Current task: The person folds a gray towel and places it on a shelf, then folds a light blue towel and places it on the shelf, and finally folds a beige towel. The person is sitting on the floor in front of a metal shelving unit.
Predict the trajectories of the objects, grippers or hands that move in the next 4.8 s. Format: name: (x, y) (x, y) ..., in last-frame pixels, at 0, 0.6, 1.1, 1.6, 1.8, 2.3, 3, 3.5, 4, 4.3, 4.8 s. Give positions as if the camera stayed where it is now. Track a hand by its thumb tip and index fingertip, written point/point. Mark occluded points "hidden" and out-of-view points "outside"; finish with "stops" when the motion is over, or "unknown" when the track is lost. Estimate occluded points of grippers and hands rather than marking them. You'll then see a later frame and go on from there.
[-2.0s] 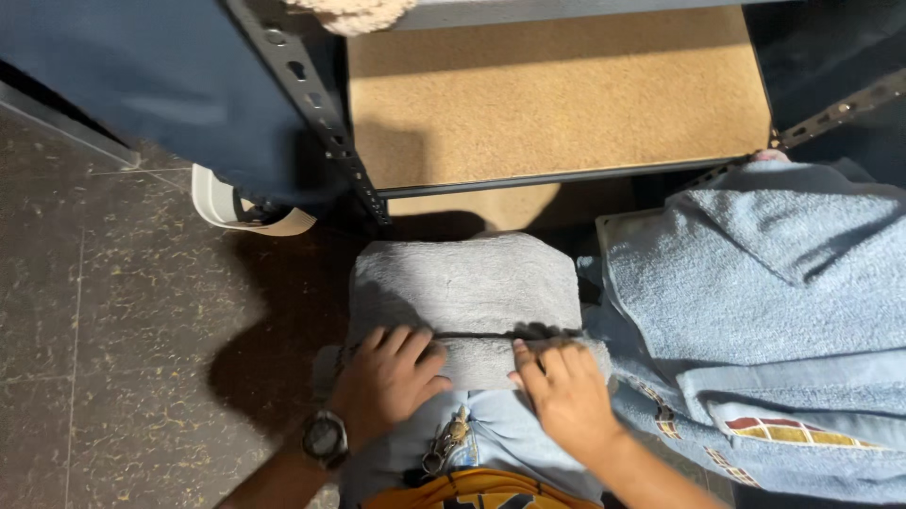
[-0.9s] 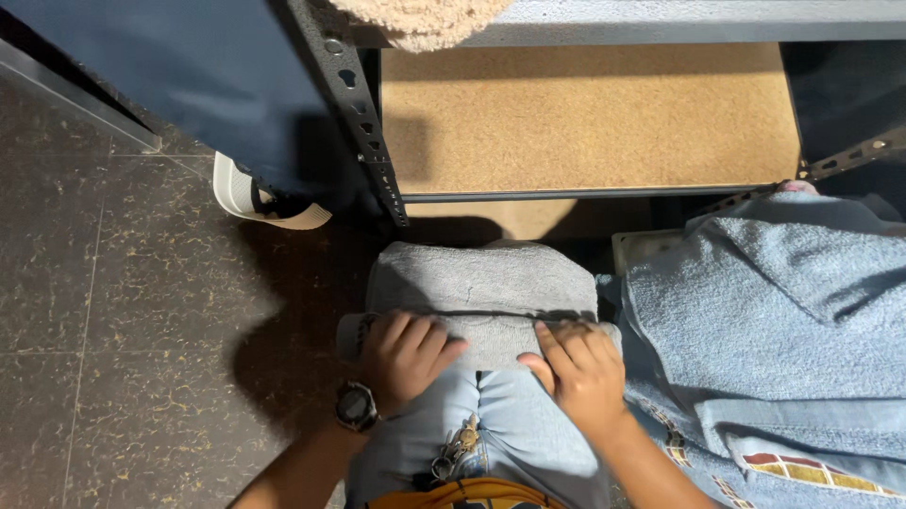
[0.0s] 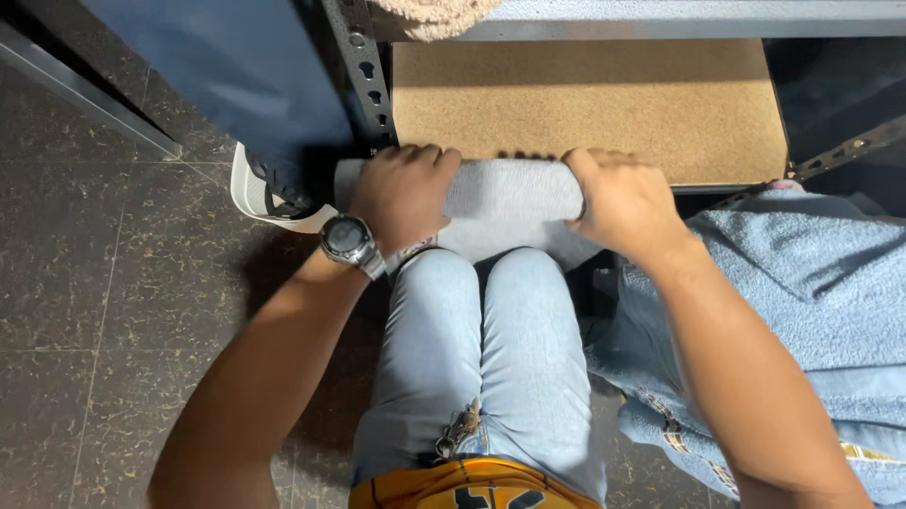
gray towel with embroidered border: (484, 205) (487, 334) (486, 325) (490, 309) (488, 306) (490, 302) (489, 292) (491, 219) (485, 321) (485, 312) (486, 296)
left hand: (445, 223)/(450, 176) (429, 406)/(440, 371) (472, 394)/(459, 362) (490, 372)/(462, 321) (488, 347)/(453, 322) (471, 343)/(455, 319) (445, 337)/(442, 297) (434, 209)/(451, 193) (442, 379)/(439, 347) (460, 388)/(446, 339) (485, 358)/(442, 306)
right hand: (570, 226)/(582, 184) (556, 422)/(554, 372) (530, 408)/(538, 368) (498, 395)/(540, 332) (512, 387)/(548, 326) (539, 367)/(572, 326) (531, 356)/(548, 301) (562, 250)/(578, 197) (551, 405)/(548, 350) (527, 382)/(547, 341) (510, 365)/(549, 309)

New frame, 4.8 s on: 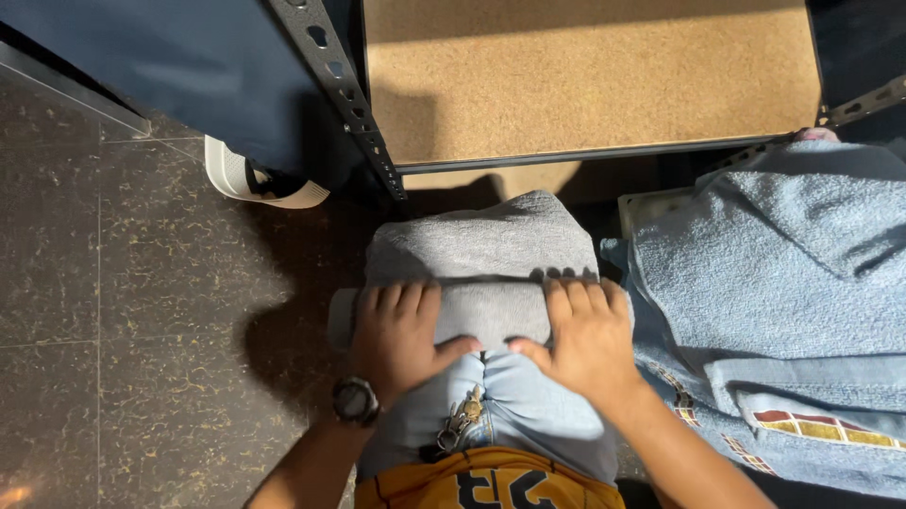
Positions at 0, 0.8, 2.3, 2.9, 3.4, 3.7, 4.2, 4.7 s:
gray towel with embroidered border: (483, 283) (486, 279) (486, 289) (482, 264) (484, 272) (486, 312) (479, 302) (476, 286)
left hand: (484, 353)/(435, 297) (465, 364)/(440, 284) (482, 373)/(441, 296) (464, 284)/(432, 248) (420, 326)/(428, 259) (403, 377)/(419, 317) (442, 362)/(436, 311) (422, 342)/(433, 266)
right hand: (512, 356)/(553, 291) (529, 346)/(560, 289) (510, 374)/(555, 294) (520, 285)/(550, 253) (554, 325)/(561, 260) (576, 383)/(581, 331) (551, 370)/(549, 321) (568, 347)/(548, 274)

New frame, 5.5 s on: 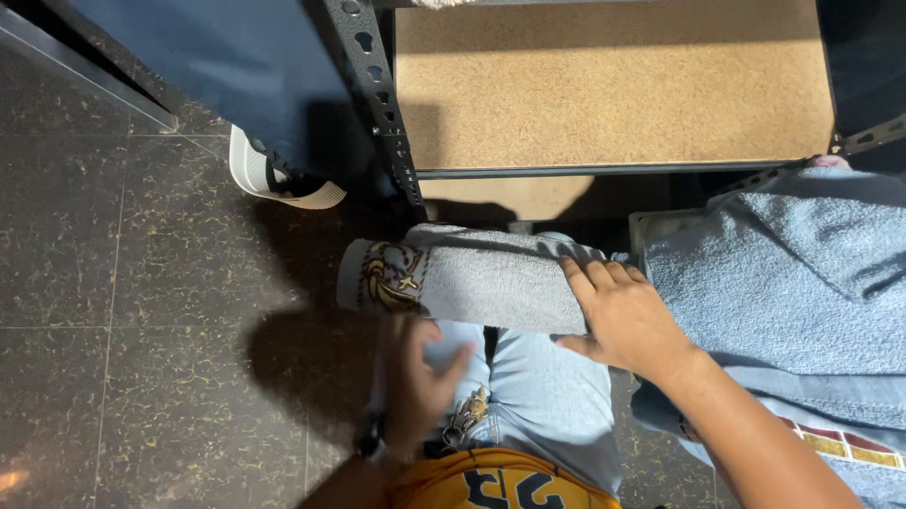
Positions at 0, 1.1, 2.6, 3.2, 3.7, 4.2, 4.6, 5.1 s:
gray towel with embroidered border: (481, 283) (494, 306) (582, 283) outside outside outside outside outside
left hand: (471, 352)/(439, 352) (523, 366)/(529, 326) (555, 240)/(624, 214) (833, 94)/(800, 7) outside outside (503, 27)/outside outside
right hand: (558, 351)/(567, 265) (542, 451)/(553, 354) (617, 371)/(595, 399) outside outside outside (578, 8)/outside outside

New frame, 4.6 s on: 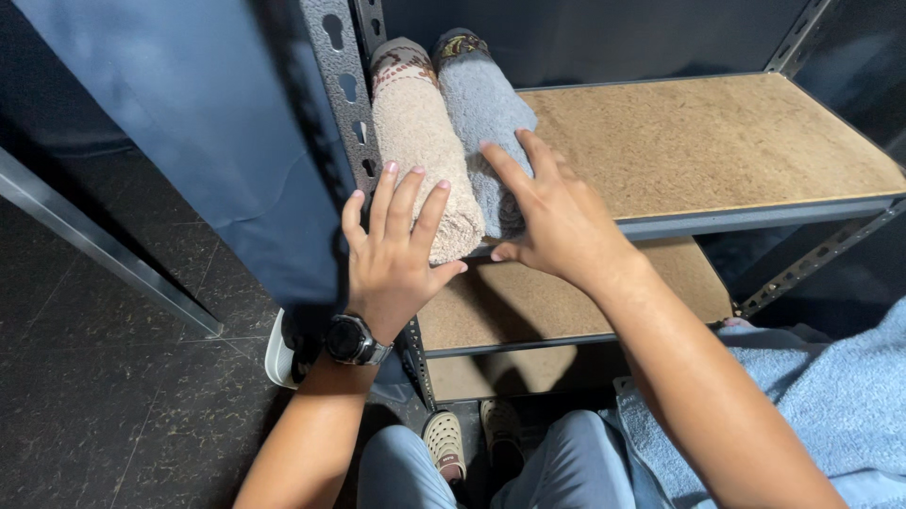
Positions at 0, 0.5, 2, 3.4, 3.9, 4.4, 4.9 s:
gray towel with embroidered border: (484, 130) (487, 128) (500, 147) (555, 181) stops
light blue towel with checkered stripes: (842, 403) (842, 403) (842, 403) (842, 403) outside outside (730, 400)
left hand: (467, 277)/(445, 195) (443, 232)/(447, 190) (528, 270)/(541, 178) (830, 508)/(825, 451) outside (773, 373)/(754, 345) (574, 274)/(574, 290)
right hand: (500, 269)/(487, 152) (494, 240)/(499, 169) (455, 55)/(462, 41) outside outside outside (834, 442)/(859, 427)

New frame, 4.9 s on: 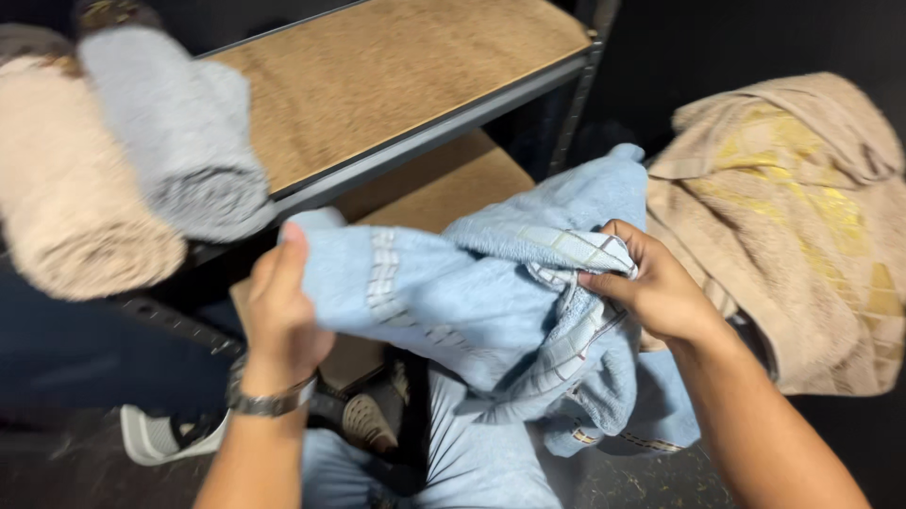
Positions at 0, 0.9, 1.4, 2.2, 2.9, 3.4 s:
light blue towel with checkered stripes: (503, 290) (363, 493) (400, 494) (382, 500) (352, 500) (345, 507)
left hand: (296, 239)/(316, 252) outside (383, 427)/(368, 449) (342, 442)/(334, 415) (343, 460)/(359, 443) (357, 473)/(353, 455)
right hand: (581, 289)/(592, 269) outside/(459, 468) (486, 394)/(497, 396) (392, 427)/(386, 404) (345, 462)/(336, 434) (334, 469)/(332, 462)

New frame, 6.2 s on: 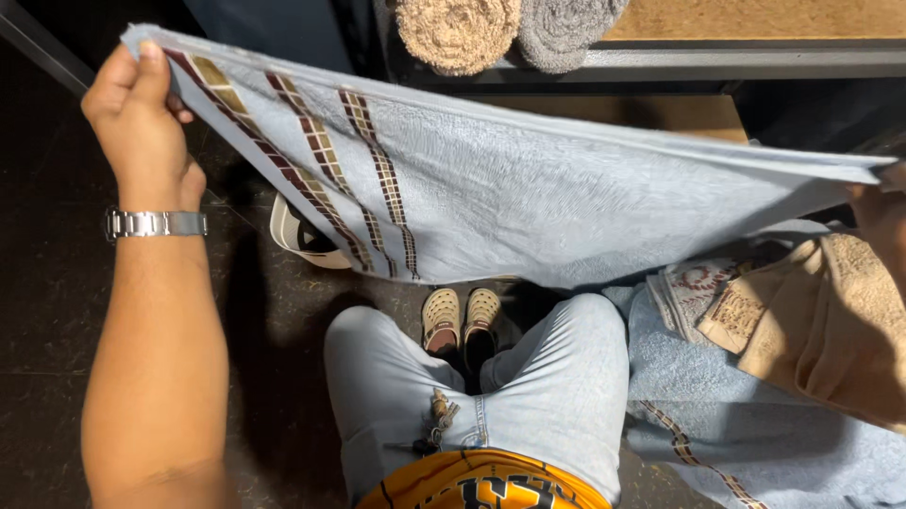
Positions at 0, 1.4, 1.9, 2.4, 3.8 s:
light blue towel with checkered stripes: (488, 184) (487, 241) (503, 242) (488, 276) (528, 371)
left hand: (154, 49)/(175, 63) (180, 150)/(179, 144) (197, 158)/(185, 142) (44, 343)/(20, 322) (555, 297)/(551, 281)
right hand: (815, 156)/(867, 184) (822, 199)/(827, 196) (859, 186)/(865, 184) (857, 342)/(870, 327) (551, 290)/(548, 278)

